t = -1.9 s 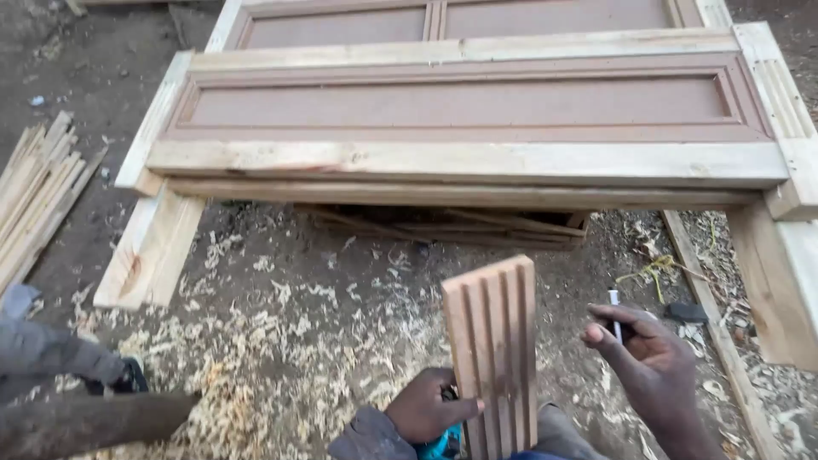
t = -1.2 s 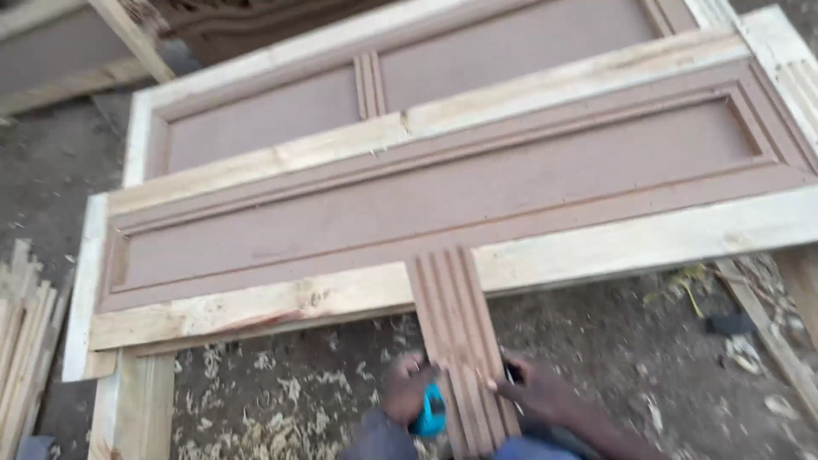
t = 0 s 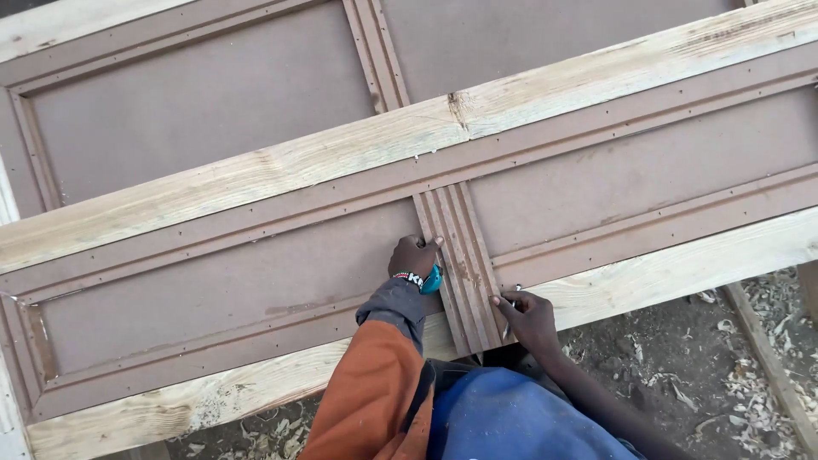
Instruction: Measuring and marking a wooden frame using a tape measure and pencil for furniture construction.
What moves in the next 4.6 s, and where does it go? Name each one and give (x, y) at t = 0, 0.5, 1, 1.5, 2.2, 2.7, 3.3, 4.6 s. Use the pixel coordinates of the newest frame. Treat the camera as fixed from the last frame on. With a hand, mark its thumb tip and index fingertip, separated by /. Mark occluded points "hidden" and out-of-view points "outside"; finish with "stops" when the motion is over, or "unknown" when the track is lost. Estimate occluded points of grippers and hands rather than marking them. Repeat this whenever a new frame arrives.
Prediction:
teal tape measure: (431, 280) (429, 282) (423, 285) (412, 286) (409, 285) (418, 284) (422, 290) (419, 282)
pencil: (511, 310) (512, 303) (508, 300) (500, 300) (497, 300) (508, 293) stops
left hand: (430, 237)/(421, 253) (436, 245)/(428, 257) (432, 243)/(425, 257) (416, 244)/(412, 265) (415, 249)/(413, 262) (434, 244)/(419, 263) stops

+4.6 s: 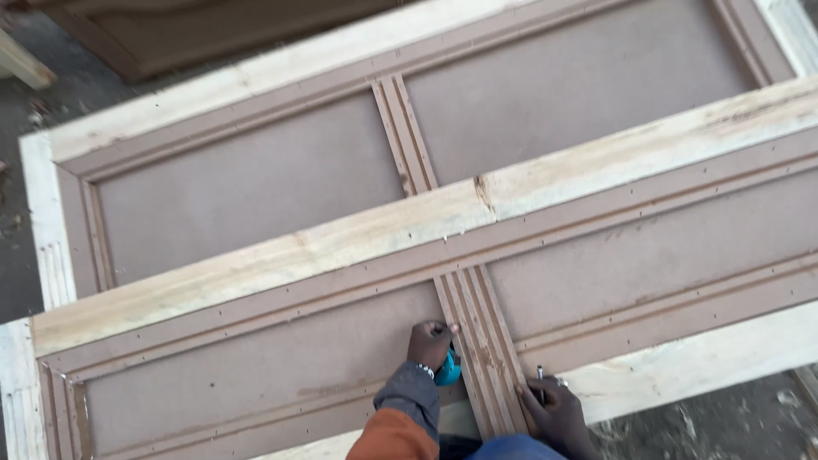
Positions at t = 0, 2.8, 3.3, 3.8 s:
teal tape measure: (447, 368) (405, 333) (411, 321) (411, 323)
pencil: (541, 385) hidden hidden (768, 232)
left hand: (456, 326)/(452, 337) (417, 314)/(404, 313) (419, 300)/(415, 304) (419, 303)/(414, 303)
right hand: (521, 392)/(524, 385) (783, 190)/(794, 201) unknown

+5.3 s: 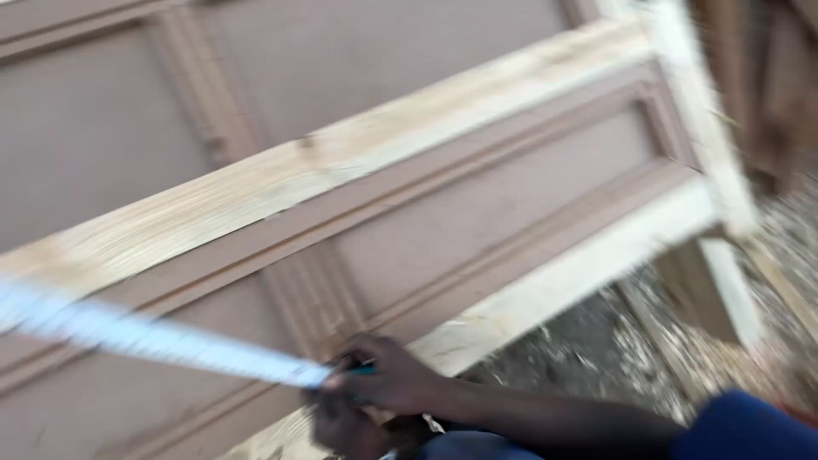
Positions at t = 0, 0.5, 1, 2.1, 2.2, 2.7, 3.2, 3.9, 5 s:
short grooved brown wooden strip: (326, 326) (326, 326) (326, 326) (326, 326) (326, 326) (352, 329) (334, 338) stops
teal tape measure: (358, 377) (493, 328) (529, 233) (443, 315) (447, 330) (481, 333) (472, 340) (468, 323) (387, 407)
pencil: hidden hidden (515, 201) (417, 299) (418, 305) (462, 301) (447, 303) (452, 285) (388, 329)
left hand: (326, 384)/(332, 376) (279, 451)/(278, 418) (76, 387)/(86, 392) (312, 327)/(316, 338) (330, 325)/(324, 326) (313, 307)/(295, 291) (292, 316)/(276, 301) (290, 315)/(276, 299) (382, 378)/(389, 370)
right hand: (329, 385)/(331, 370) (476, 335)/(477, 334) (517, 224)/(526, 225) (432, 321)/(424, 319) (425, 321)/(426, 328) (463, 317)/(464, 317) (452, 323)/(453, 321) (454, 302)/(453, 295) (384, 373)/(386, 378)

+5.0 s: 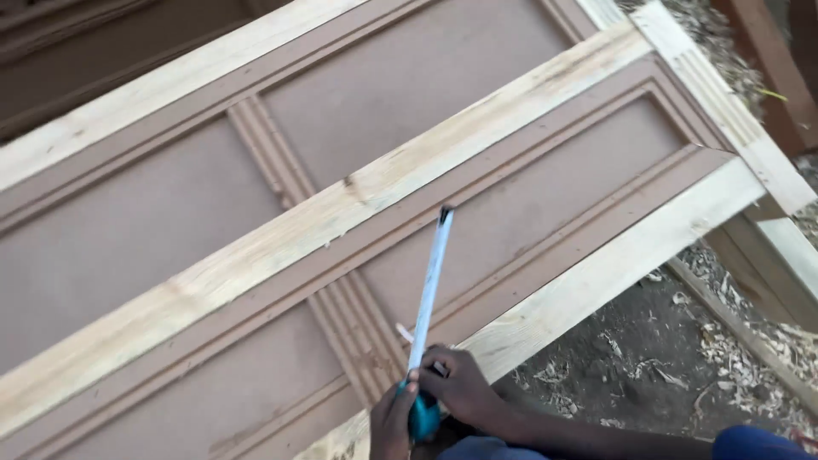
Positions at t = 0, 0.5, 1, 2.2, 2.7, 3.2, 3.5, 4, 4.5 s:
teal tape measure: (421, 411) (317, 379) (291, 369) (301, 332) (303, 331) (341, 364) (427, 380) (460, 317) (467, 266)
pencil: (412, 340) hidden hidden hidden hidden (583, 189) (402, 340) (440, 302) (458, 245)
right hand: (413, 379)/(415, 383) (529, 219)/(524, 221) (569, 159)/(580, 166) unknown

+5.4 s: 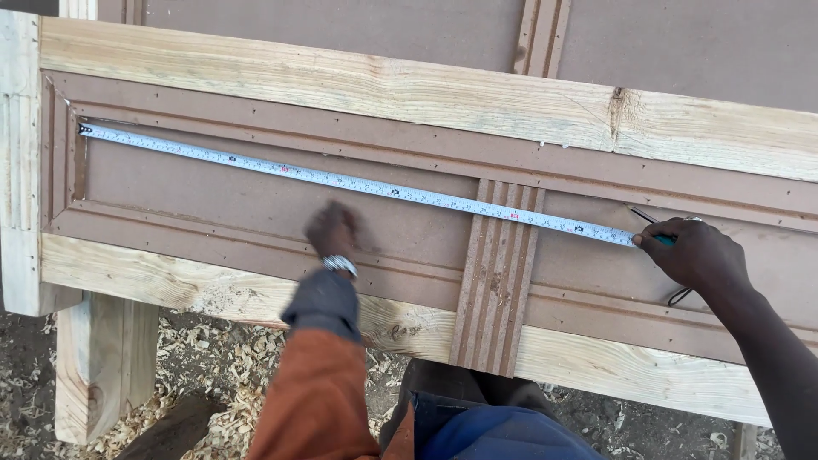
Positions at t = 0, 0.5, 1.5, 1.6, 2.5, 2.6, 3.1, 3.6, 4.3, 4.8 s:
left hand: (334, 201)/(348, 213) (481, 243)/(472, 227) (481, 247)/(473, 226) stops

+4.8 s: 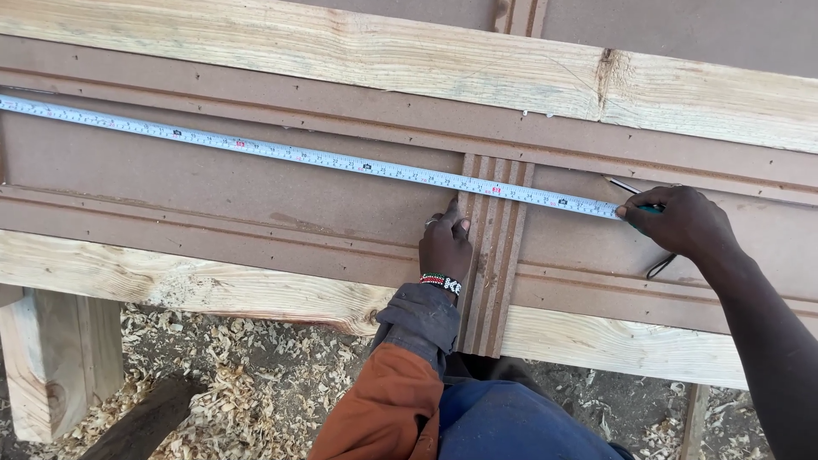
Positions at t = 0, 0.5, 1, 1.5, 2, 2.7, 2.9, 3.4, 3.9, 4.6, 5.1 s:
teal tape measure: (648, 210) (648, 208) (649, 207) (651, 204) (647, 210) (651, 211) (653, 211) (651, 209) (646, 208) (643, 259) (562, 345)
pencil: (626, 187) (627, 186) (627, 185) (628, 183) (625, 187) (627, 187) (626, 187) (627, 185) (624, 186) (611, 234) (569, 286)
left hand: (463, 225)/(455, 202) (465, 225)/(457, 204) (466, 226)/(458, 204) (468, 225)/(459, 204) (467, 222)/(453, 202) (364, 171)/(378, 180) (363, 175)/(376, 181) (367, 173)/(375, 179) (372, 168)/(381, 181) (405, 195)/(414, 191) (568, 298)/(577, 309)
right hand: (619, 209)/(627, 215) (620, 207)/(625, 212) (620, 207)/(625, 212) (621, 204)/(628, 208) (619, 208)/(630, 208) (621, 208)/(631, 212) (621, 207)/(632, 210) (621, 207)/(632, 210) (617, 207)/(626, 211) (611, 260)/(607, 263) (570, 317)/(559, 307)

